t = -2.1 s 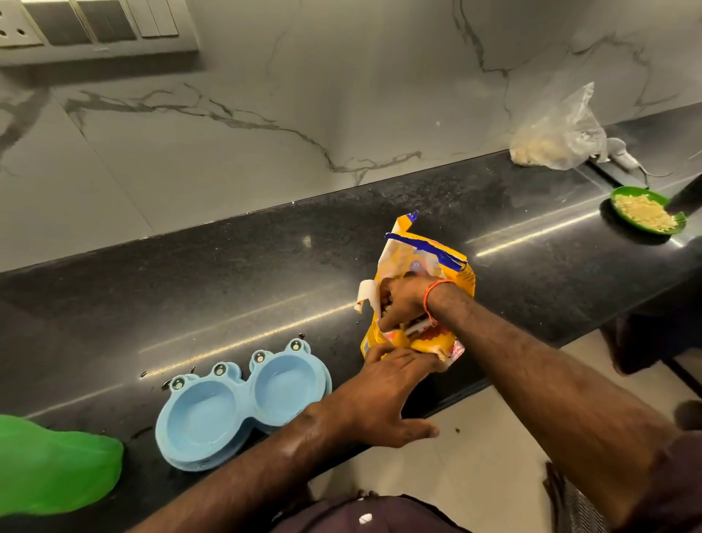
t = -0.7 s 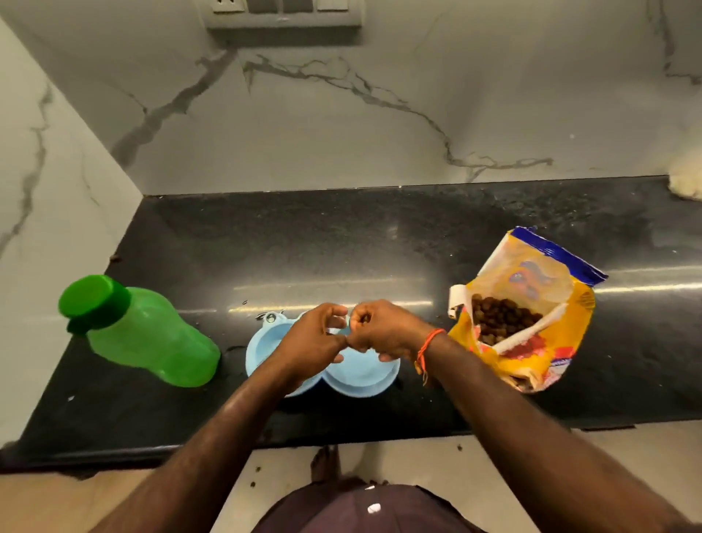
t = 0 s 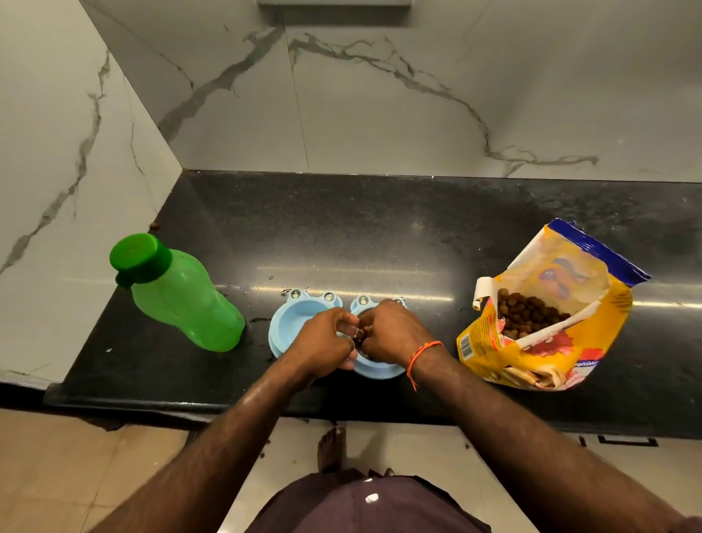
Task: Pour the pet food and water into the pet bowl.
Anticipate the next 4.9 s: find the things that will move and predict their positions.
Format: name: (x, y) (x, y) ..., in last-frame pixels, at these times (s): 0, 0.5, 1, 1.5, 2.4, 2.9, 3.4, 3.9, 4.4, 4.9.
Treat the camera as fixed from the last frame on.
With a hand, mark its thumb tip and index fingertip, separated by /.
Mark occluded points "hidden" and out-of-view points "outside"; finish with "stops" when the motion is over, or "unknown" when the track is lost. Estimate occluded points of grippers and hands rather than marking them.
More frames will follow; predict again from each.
yellow pet food bag: (551, 311) (551, 311) (549, 323) (540, 325) (532, 314) stops
green plastic water bottle: (184, 297) (184, 297) (184, 297) (184, 297) (184, 297) (184, 297) (184, 297) (184, 297) (184, 307) (170, 287)
green bottle cap: (139, 258) (139, 258) (139, 258) (139, 258) (139, 258) (139, 258) (139, 258) (139, 258) (144, 252) (88, 214)
portion of brown kibble: (361, 335) (388, 345) (388, 345) (388, 345) (388, 345) (373, 345) stops
left hand: (348, 350)/(356, 323) (388, 315)/(397, 300) (484, 328)/(507, 312) (475, 323)/(493, 307) (443, 294)/(457, 282) (351, 313)/(361, 306) (355, 333)/(362, 316) (249, 255)/(237, 236) (183, 258)/(161, 222) (134, 202)/(109, 194)
right hand: (361, 339)/(356, 333) (521, 267)/(521, 279) (489, 331)/(498, 300) (497, 311)/(498, 309) (485, 279)/(488, 270) (361, 331)/(362, 320) (375, 326)/(368, 316) (308, 302)/(303, 278) (171, 326)/(167, 235) (118, 293)/(136, 226)

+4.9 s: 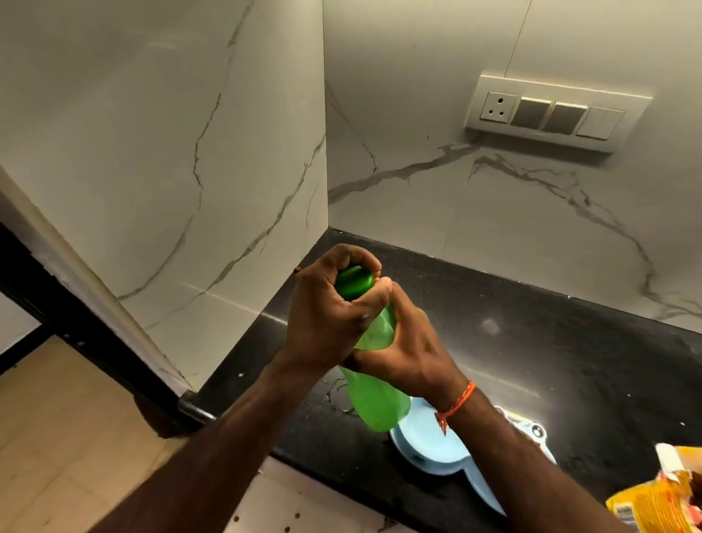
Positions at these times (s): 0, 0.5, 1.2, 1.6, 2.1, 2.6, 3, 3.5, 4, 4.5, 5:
green plastic water bottle: (374, 357) (437, 361) (505, 397) (533, 420) (528, 450) (545, 449) (550, 447) (539, 439) (558, 436) (566, 440) (577, 443)
green bottle cap: (354, 282) (427, 277) (494, 319) (532, 348) (516, 379) (481, 322) (434, 344) (408, 366) (397, 369) (399, 374) (402, 375)
left hand: (386, 280)/(374, 270) (444, 301)/(417, 246) (533, 339)/(486, 295) (513, 406)/(575, 352) (578, 343)/(490, 333) (526, 322)/(510, 322) (458, 328)/(433, 314) (424, 344)/(413, 353) (415, 348)/(403, 353) (414, 354)/(403, 359) (417, 355)/(406, 359)
right hand: (338, 351)/(360, 293) (396, 352)/(433, 290) (464, 395)/(494, 323) (490, 405)/(515, 328) (489, 446)/(504, 354) (504, 453)/(509, 358) (505, 455)/(499, 370) (502, 459)/(488, 382) (509, 460)/(491, 382) (514, 463)/(495, 384) (517, 464)/(497, 383)

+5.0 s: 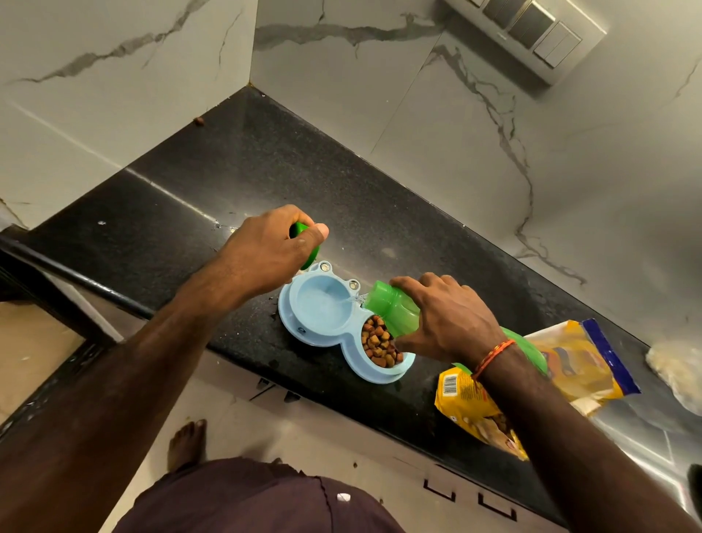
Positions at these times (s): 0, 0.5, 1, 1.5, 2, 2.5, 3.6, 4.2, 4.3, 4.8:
green plastic water bottle: (439, 327) (443, 329) (454, 329) (460, 331) (455, 333) (419, 326) (448, 307) (462, 324) (454, 316) (443, 306)
green bottle cap: (305, 243) (308, 241) (313, 240) (312, 242) (315, 247) (358, 253) (519, 222) (550, 259) (531, 235) (509, 232)
left hand: (326, 223)/(312, 230) (331, 222)/(317, 230) (334, 222)/(320, 227) (333, 222)/(320, 227) (338, 230)/(318, 227) (388, 237)/(348, 235) (514, 253)/(461, 201) (492, 311)/(540, 247) (524, 281)/(473, 199) (487, 262)/(480, 214)
right hand: (390, 337)/(392, 273) (392, 338)/(395, 272) (397, 339)/(399, 273) (401, 340)/(403, 271) (397, 341)/(403, 272) (378, 327)/(399, 253) (396, 295)/(502, 201) (403, 302)/(538, 226) (403, 300)/(545, 224) (389, 292)/(528, 206)

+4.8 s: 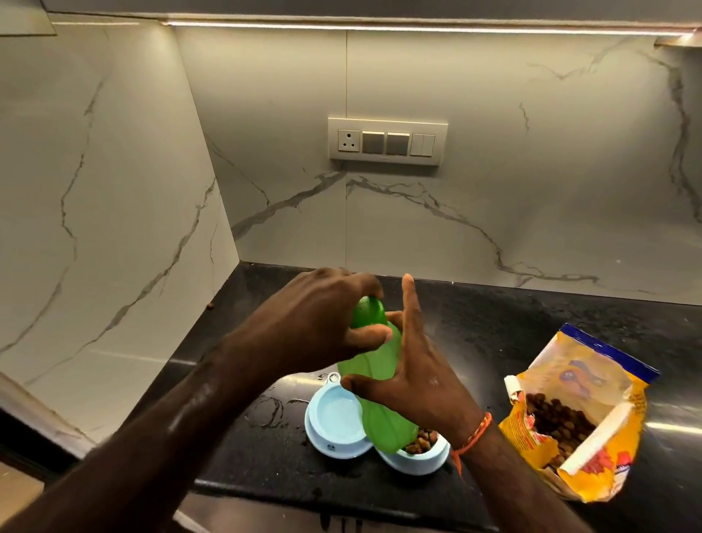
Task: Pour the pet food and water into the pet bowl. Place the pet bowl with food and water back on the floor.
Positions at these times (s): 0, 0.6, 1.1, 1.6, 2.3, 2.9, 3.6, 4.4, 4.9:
light blue double pet bowl: (372, 431) (372, 431) (372, 431) (372, 431) (372, 431) (376, 418) (378, 366) (311, 419) outside
green plastic water bottle: (380, 377) (304, 368) (242, 368) (239, 361) stops
green bottle cap: (369, 312) (292, 312) (233, 314) (227, 320) stops
portion of brown kibble: (421, 441) (421, 441) (421, 441) (421, 441) (421, 441) (411, 422) (423, 369) (359, 385) outside
left hand: (391, 331)/(380, 297) (325, 342)/(311, 301) (256, 338)/(249, 300) (270, 323)/(259, 270) (353, 429)/(336, 354) (347, 448)/(333, 369) (335, 406)/(296, 308) (289, 532)/(177, 416) outside
right hand: (343, 383)/(411, 275) (278, 377)/(330, 265) (219, 372)/(260, 281) (223, 380)/(263, 293) (398, 433)/(447, 362) (401, 461)/(428, 382) (413, 426)/(445, 327) (385, 468)/(367, 350) outside/(137, 510)

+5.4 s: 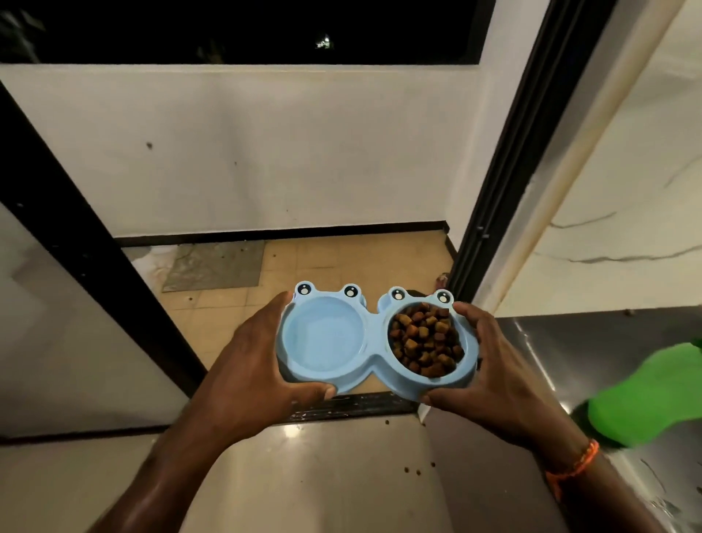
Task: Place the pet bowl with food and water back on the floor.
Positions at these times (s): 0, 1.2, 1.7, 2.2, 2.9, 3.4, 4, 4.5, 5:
light blue double pet bowl: (376, 341) (318, 201) (311, 163) (318, 170) (323, 259) (326, 280) (327, 272) stops
portion of brown kibble: (426, 340) (340, 195) (327, 159) (331, 169) (334, 259) (335, 281) (334, 269) stops
right hand: (422, 400)/(454, 304) (339, 219)/(354, 177) (327, 183)/(342, 151) (329, 184)/(338, 168) (334, 268)/(341, 255) (334, 286)/(342, 276) (331, 259)/(340, 252) (334, 179)/(346, 167) (345, 133)/(364, 121)

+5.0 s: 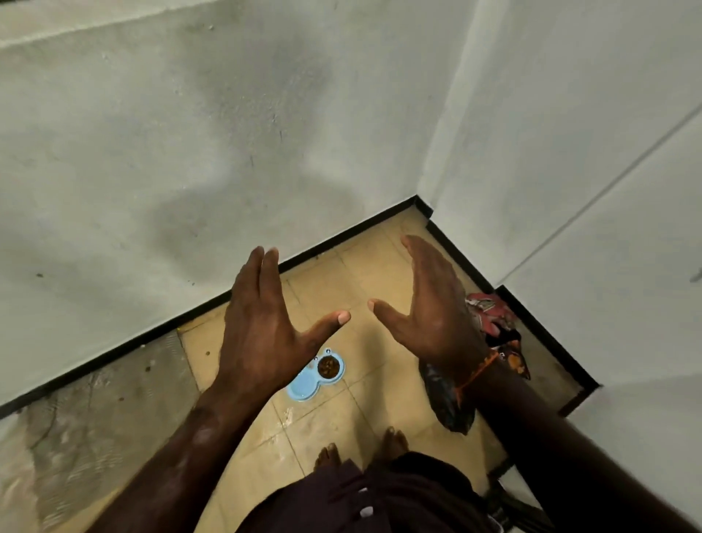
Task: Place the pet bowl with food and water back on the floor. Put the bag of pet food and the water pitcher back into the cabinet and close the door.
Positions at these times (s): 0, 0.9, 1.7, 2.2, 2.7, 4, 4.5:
left hand: (344, 310)/(269, 247) outside unknown
right hand: (372, 299)/(407, 234) outside unknown

